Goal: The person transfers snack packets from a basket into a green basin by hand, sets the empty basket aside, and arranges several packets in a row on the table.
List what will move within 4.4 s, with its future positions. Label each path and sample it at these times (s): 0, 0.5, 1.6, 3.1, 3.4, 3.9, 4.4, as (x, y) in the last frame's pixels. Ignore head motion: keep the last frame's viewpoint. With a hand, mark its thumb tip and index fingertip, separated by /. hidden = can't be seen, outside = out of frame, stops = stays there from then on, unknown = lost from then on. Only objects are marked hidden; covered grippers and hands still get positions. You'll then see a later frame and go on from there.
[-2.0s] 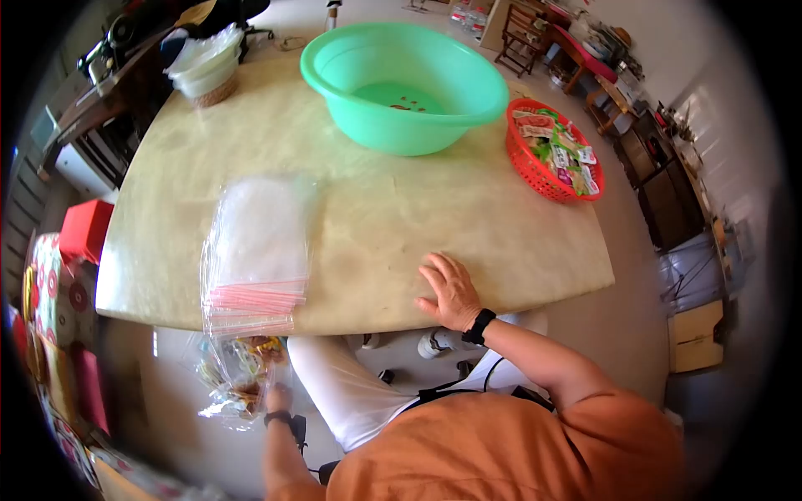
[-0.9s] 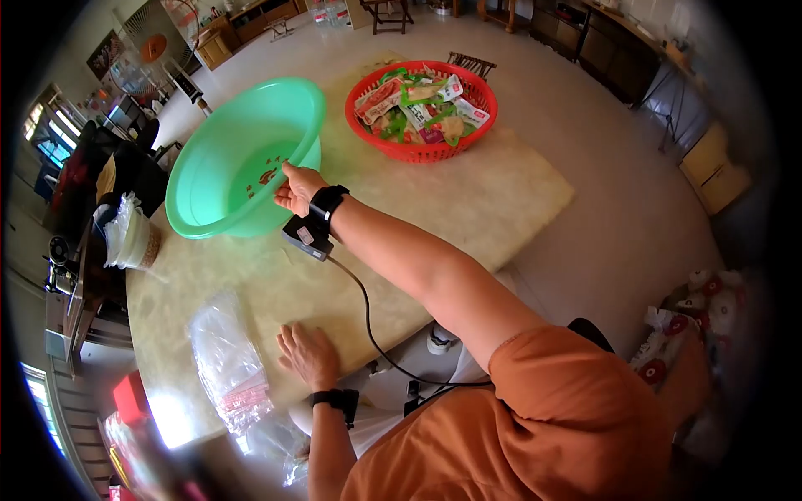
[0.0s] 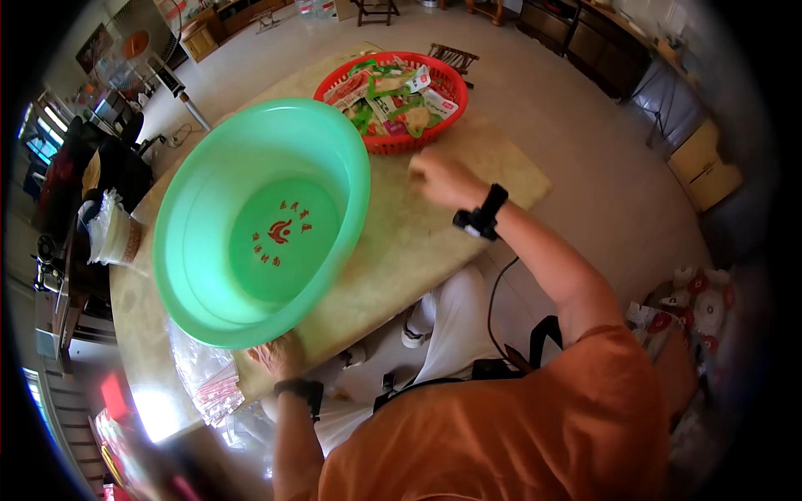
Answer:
pair of green snack packets: hidden (412, 107) (409, 110) (323, 226) (309, 226) stops
white and pink snack packet: hidden hidden hidden (375, 110) (375, 110) (383, 105) (431, 70)
left hand: (280, 321)/(265, 318) (290, 325)/(278, 324) (289, 330)/(281, 332) (280, 321)/(265, 315) (285, 325)/(270, 320) (291, 330)/(282, 329) (291, 332)/(279, 327)
right hand: (417, 189)/(415, 174) (426, 139)/(419, 104) (427, 111)/(432, 104) (305, 186)/(311, 183) (387, 114)/(393, 118) (390, 121)/(407, 98) (432, 71)/(432, 71)

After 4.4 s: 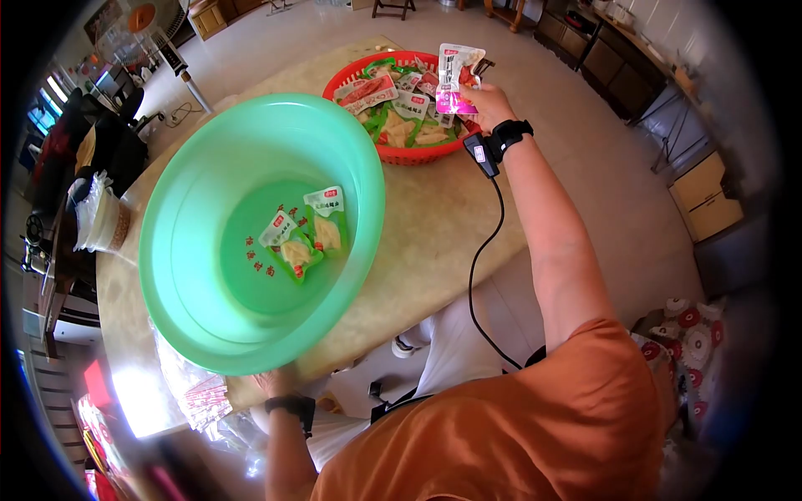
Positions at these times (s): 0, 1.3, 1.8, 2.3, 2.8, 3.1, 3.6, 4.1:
red plastic basket: (403, 108) (403, 108) (403, 108) (403, 108) (403, 108) (403, 108) (415, 113) (469, 183)
white and pink snack packet: (459, 80) (419, 81) (259, 92) (272, 231) (238, 282) stops
green snack packet: hidden (421, 121) (258, 152) (286, 265) (288, 273) stops
left hand: (284, 346)/(271, 339) (278, 342)/(261, 335) (270, 340)/(255, 328) (267, 341)/(248, 327) (274, 341)/(259, 332) (276, 340)/(261, 330) (279, 342)/(264, 337) (276, 335)/(261, 331)
right hand: (458, 82)/(458, 81) (421, 84)/(430, 88) (253, 83)/(252, 84) (250, 244)/(255, 232) (208, 273)/(200, 257) (374, 98)/(378, 103) (432, 162)/(443, 161) (487, 236)/(505, 232)

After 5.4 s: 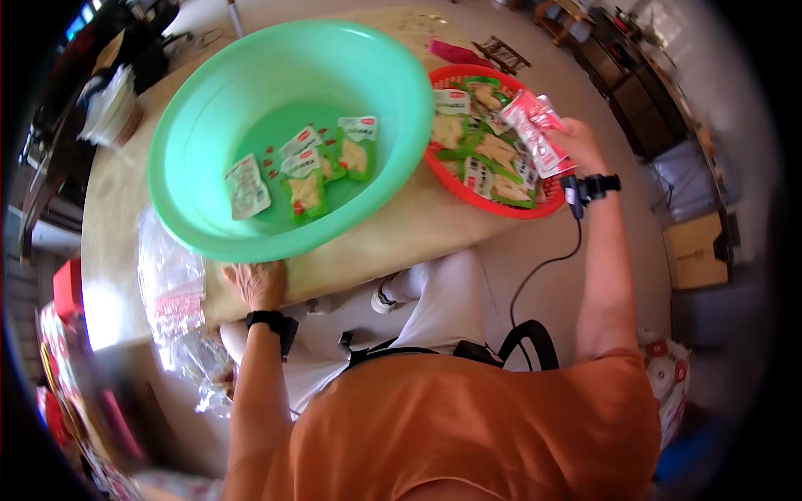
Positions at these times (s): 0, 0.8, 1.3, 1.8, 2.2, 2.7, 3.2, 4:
pair of red snack packets: (538, 133) (352, 180) (364, 171) stops
pair of green snack packets: hidden hidden (502, 147) (511, 148) (460, 100) (487, 53) (367, 96) (305, 137)
right hand: (544, 127)/(542, 127) (369, 155)/(372, 154) (525, 130)/(523, 124) (535, 160)/(536, 160) (485, 102)/(475, 104) (503, 47)/(502, 46) (362, 70)/(358, 70) (521, 185)/(525, 150)

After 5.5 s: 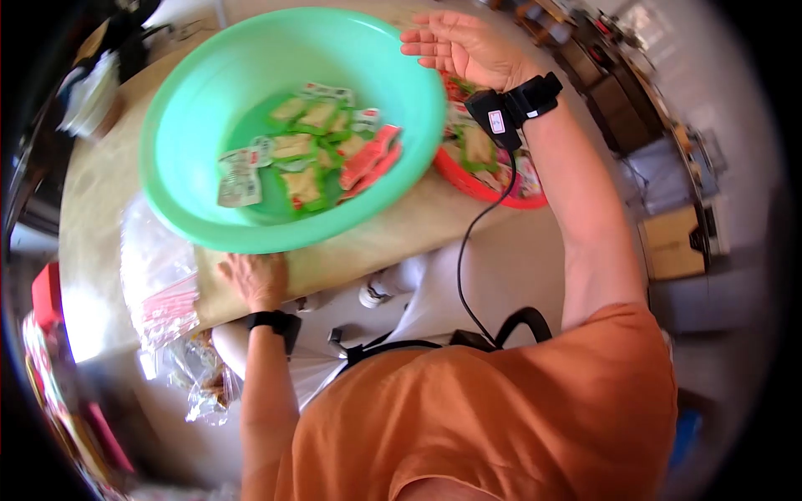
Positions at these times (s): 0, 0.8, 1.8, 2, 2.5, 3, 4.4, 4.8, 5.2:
silver-white snack packet: hidden hidden hidden hidden (478, 31) (275, 153) (281, 167) stops
white and pink snack packet: hidden hidden hidden hidden hidden hidden (480, 70) (262, 138) (251, 200)
right hand: (432, 20)/(412, 22) (478, 150)/(497, 113) (461, 134)/(445, 119) (456, 121)/(440, 112) (485, 17)/(473, 4) (244, 130)/(251, 133) (500, 65)/(484, 66) (249, 126)/(255, 130) (455, 47)/(447, 50)

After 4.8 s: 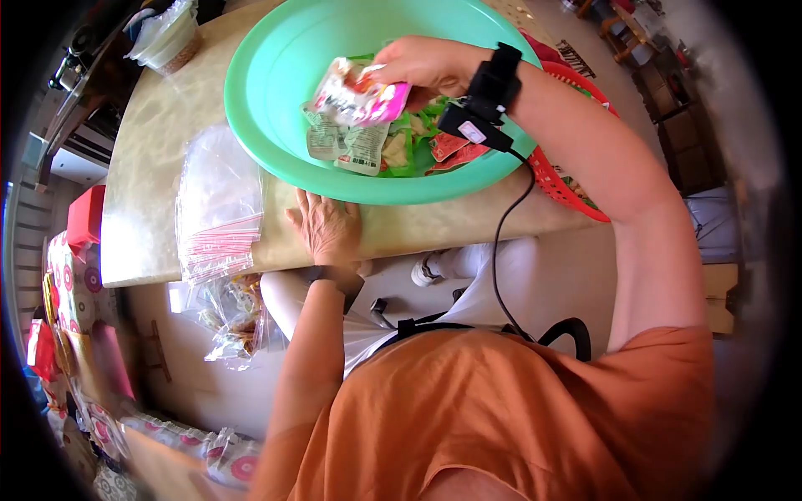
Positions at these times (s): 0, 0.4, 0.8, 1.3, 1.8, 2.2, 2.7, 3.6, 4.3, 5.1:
white and pink snack packet: (361, 94) (339, 153) stops
white and pink snack packet: (582, 157) (582, 157) (553, 149) (598, 77) (354, 119) (348, 130) stops
small green snack packets: hidden hidden hidden hidden hidden (591, 188) (591, 188) (592, 183) (426, 29) (312, 78)
right hand: (365, 74)/(365, 81) (575, 51)/(564, 51) (570, 159)/(565, 133) (600, 66)/(592, 58) (364, 77)/(363, 60) (625, 41)/(618, 38) (587, 121)/(598, 98) (603, 183)/(604, 180) (435, 12)/(434, 15) (620, 138)/(617, 133)

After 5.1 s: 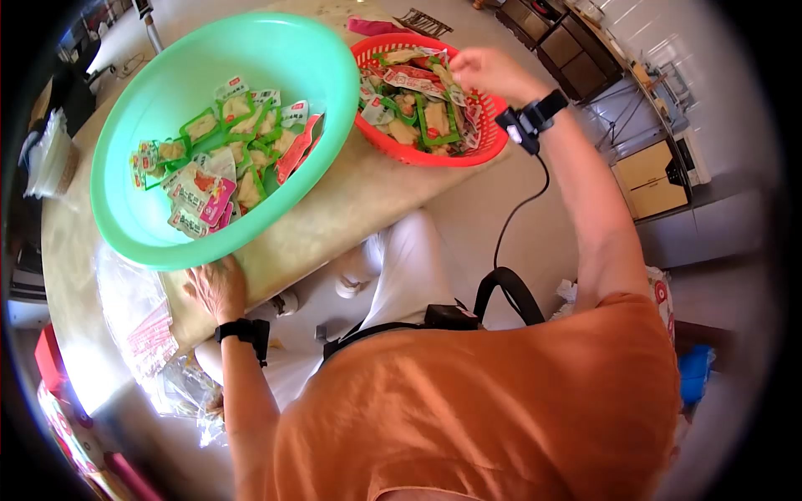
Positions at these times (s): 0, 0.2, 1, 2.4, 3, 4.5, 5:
red and white snack packets: (415, 81) (415, 81) (408, 79) (271, 153) stops
green snack packet: hidden hidden hidden (478, 65) (455, 63) (232, 108) (232, 108)
left hand: (220, 249)/(202, 242) (225, 246)/(207, 245) (228, 247)/(210, 245) (228, 249)/(209, 244) (235, 249)/(221, 252) (225, 251)/(217, 250) (234, 246)/(224, 252)
right hand: (453, 75)/(451, 72) (466, 113)/(469, 102) (429, 94)/(433, 75) (413, 107)/(409, 100) (442, 80)/(448, 71) (442, 57)/(435, 44) (429, 48)/(429, 49)

